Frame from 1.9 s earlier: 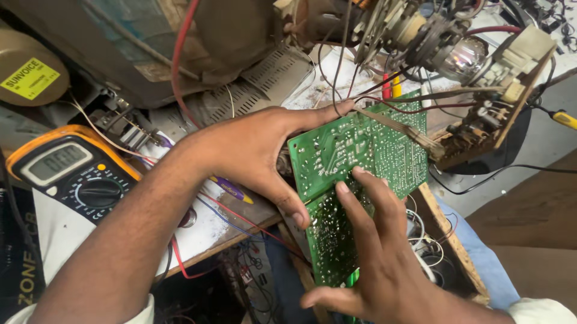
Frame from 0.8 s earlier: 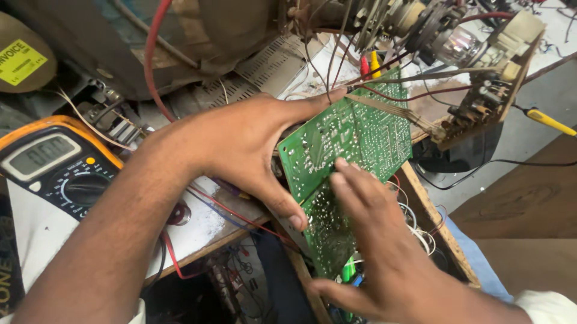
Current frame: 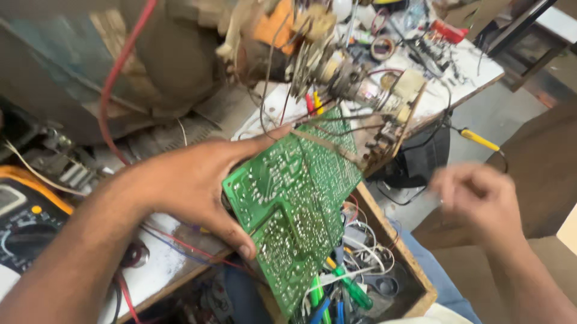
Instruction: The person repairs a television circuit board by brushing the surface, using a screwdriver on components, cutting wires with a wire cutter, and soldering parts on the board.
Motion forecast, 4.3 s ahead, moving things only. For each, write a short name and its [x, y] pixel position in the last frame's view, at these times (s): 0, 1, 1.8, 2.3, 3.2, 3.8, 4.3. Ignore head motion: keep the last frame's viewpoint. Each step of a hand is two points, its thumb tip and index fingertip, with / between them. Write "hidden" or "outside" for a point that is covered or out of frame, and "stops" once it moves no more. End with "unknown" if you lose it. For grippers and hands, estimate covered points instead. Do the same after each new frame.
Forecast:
green television circuit board: [293, 202] [294, 224] [284, 209] [283, 211] [280, 206] [297, 213] [296, 203]
left hand: [242, 258]/[289, 123] [245, 265]/[287, 142] [244, 259]/[287, 133] [245, 254]/[285, 132] [250, 274]/[289, 160] [252, 268]/[284, 166] [251, 257]/[285, 156]
right hand: [437, 178]/[432, 177] outside [257, 279]/[280, 166] [262, 262]/[272, 174] [257, 273]/[276, 182] [425, 217]/[420, 204] [455, 118]/[463, 115]

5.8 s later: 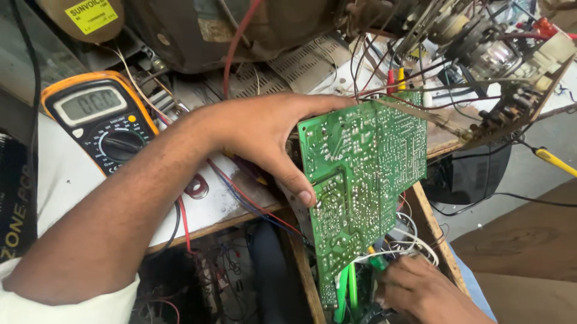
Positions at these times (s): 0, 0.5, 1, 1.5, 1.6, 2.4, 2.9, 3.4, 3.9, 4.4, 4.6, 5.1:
green television circuit board: [356, 184] [359, 180] [356, 174] [358, 170] [355, 168] [344, 171] [340, 172] [348, 160] [354, 168] [359, 168] [360, 163] [363, 158]
blue-handled wire cutter: hidden [519, 296] [469, 255] [422, 217] [400, 178] [369, 158] [370, 156] [408, 196] [371, 263] [389, 277] stops
yellow soldering iron: [544, 155] [544, 155] [544, 155] [544, 155] [544, 155] [544, 155] [544, 155] [544, 155] [544, 155] [544, 155] [544, 155] [550, 127]
left hand: [302, 202]/[356, 108] [301, 203]/[357, 109] [301, 203]/[357, 107] [301, 199]/[354, 106] [300, 197]/[354, 102] [298, 191]/[354, 103] [295, 189]/[353, 104] [295, 191]/[352, 101] [299, 200]/[355, 101] [302, 197]/[359, 97] [303, 194]/[359, 94] [306, 192]/[366, 100]
right hand: [394, 313]/[381, 296] [525, 299]/[500, 288] [403, 288]/[390, 272] [423, 237]/[423, 193] [412, 203]/[397, 171] [372, 172]/[353, 151] [362, 172]/[351, 152] [385, 207]/[383, 175] [396, 305]/[380, 290] [556, 147]/[545, 147] [567, 110]/[570, 113] outside

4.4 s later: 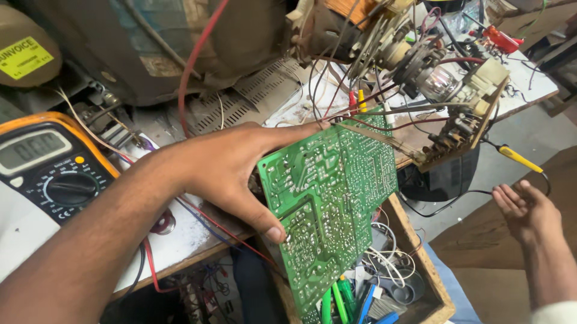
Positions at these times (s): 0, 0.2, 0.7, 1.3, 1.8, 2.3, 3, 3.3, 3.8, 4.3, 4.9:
green television circuit board: [326, 205] [327, 199] [329, 195] [331, 200] [330, 197] [328, 197] [324, 189] stops
yellow soldering iron: [508, 152] [508, 152] [513, 131] [519, 96] [458, 158] [410, 207] [399, 193] [397, 187] [391, 181] [394, 186] [394, 188]
left hand: [268, 241]/[323, 129] [270, 239]/[323, 126] [272, 236]/[330, 131] [271, 239]/[327, 128] [275, 236]/[324, 126] [273, 237]/[325, 122] [273, 234]/[325, 122] [274, 232]/[325, 121] stops
right hand: [519, 158]/[509, 157] [525, 124]/[529, 124] outside [517, 81]/[538, 70] [504, 146]/[496, 136] [440, 225]/[426, 210] [429, 194]/[405, 190] [428, 178]/[399, 189] [419, 172]/[397, 186] [420, 177]/[395, 188] [424, 183]/[394, 188]

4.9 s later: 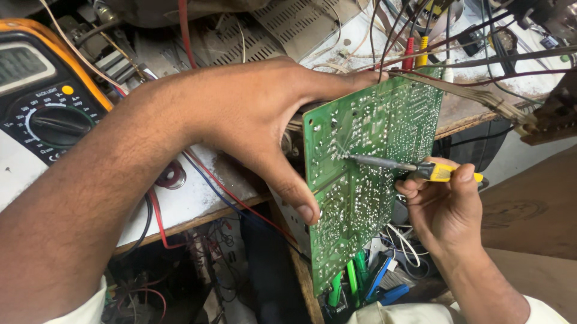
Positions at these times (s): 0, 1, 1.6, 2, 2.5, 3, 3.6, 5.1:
green television circuit board: [366, 171] [367, 169] [368, 167] [369, 169] [374, 179] [377, 172] [369, 170] [515, 170]
yellow soldering iron: [431, 171] [431, 169] [442, 174] [451, 173] outside outside outside outside
left hand: [301, 220]/[375, 83] [303, 220]/[375, 82] [304, 220]/[380, 76] [305, 214]/[381, 73] [299, 225]/[390, 77] [301, 224]/[393, 76] [298, 226]/[380, 84] [453, 284]/[446, 268]
right hand: [474, 171]/[432, 172] [470, 167]/[432, 172] [482, 175]/[444, 178] [494, 176]/[451, 180] outside outside outside outside

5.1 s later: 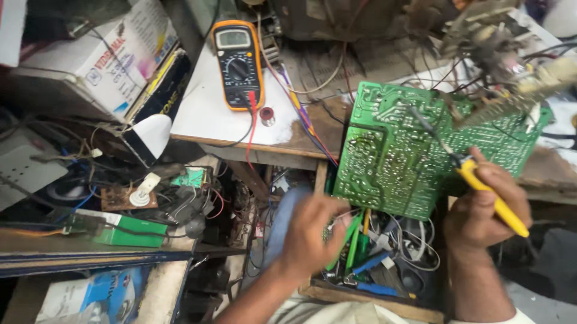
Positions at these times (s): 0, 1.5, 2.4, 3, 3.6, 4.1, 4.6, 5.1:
yellow soldering iron: [469, 171] [438, 182] [431, 202] [413, 229] [428, 245] [434, 242] [435, 242] [447, 255]
purple and yellow toothbrush: [299, 110] [299, 129] [261, 121] [269, 150] [305, 172] [330, 178] [360, 185] [343, 174]
left hand: [344, 220]/[343, 206] [292, 169]/[306, 153] [256, 162]/[255, 143] [274, 183]/[285, 178] [297, 198]/[301, 184] [319, 204]/[311, 185] [335, 201]/[335, 188] [309, 188]/[320, 180]
right hand: [485, 199]/[483, 175] [461, 200]/[454, 182] [447, 218]/[444, 207] [412, 238]/[412, 237] [427, 261]/[429, 250] [435, 260]/[437, 245] [432, 260]/[445, 244] [449, 273]/[453, 255]

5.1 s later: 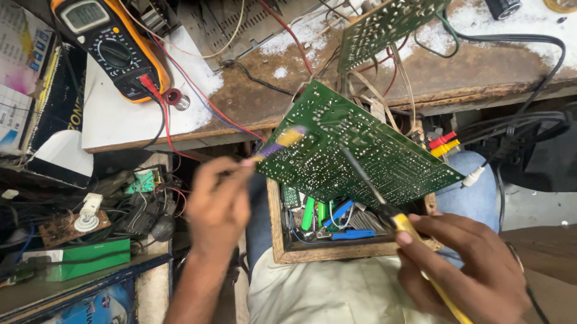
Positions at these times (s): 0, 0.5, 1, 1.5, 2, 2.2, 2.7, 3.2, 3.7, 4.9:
yellow soldering iron: [400, 222] [378, 210] [369, 212] [363, 215] [363, 217] [366, 215] [360, 215] [360, 215] [391, 224] [405, 186]
purple and yellow toothbrush: [264, 154] [205, 164] [226, 164] [243, 166] [246, 166] [247, 165] [260, 165] [270, 150] [200, 138] [239, 153]
left hand: [240, 176]/[247, 164] [204, 184]/[194, 175] [222, 184]/[213, 177] [237, 186]/[231, 178] [239, 185]/[231, 177] [239, 185]/[231, 177] [251, 183]/[245, 175] [256, 169]/[253, 159] [190, 158]/[188, 156] [236, 180]/[230, 168]
right hand: [408, 241]/[402, 226] [382, 233]/[378, 218] [378, 239]/[367, 222] [367, 238]/[361, 222] [365, 250]/[355, 233] [367, 250]/[356, 229] [360, 253]/[351, 226] [367, 253]/[354, 232] [389, 250]/[388, 240] [408, 200]/[420, 194]

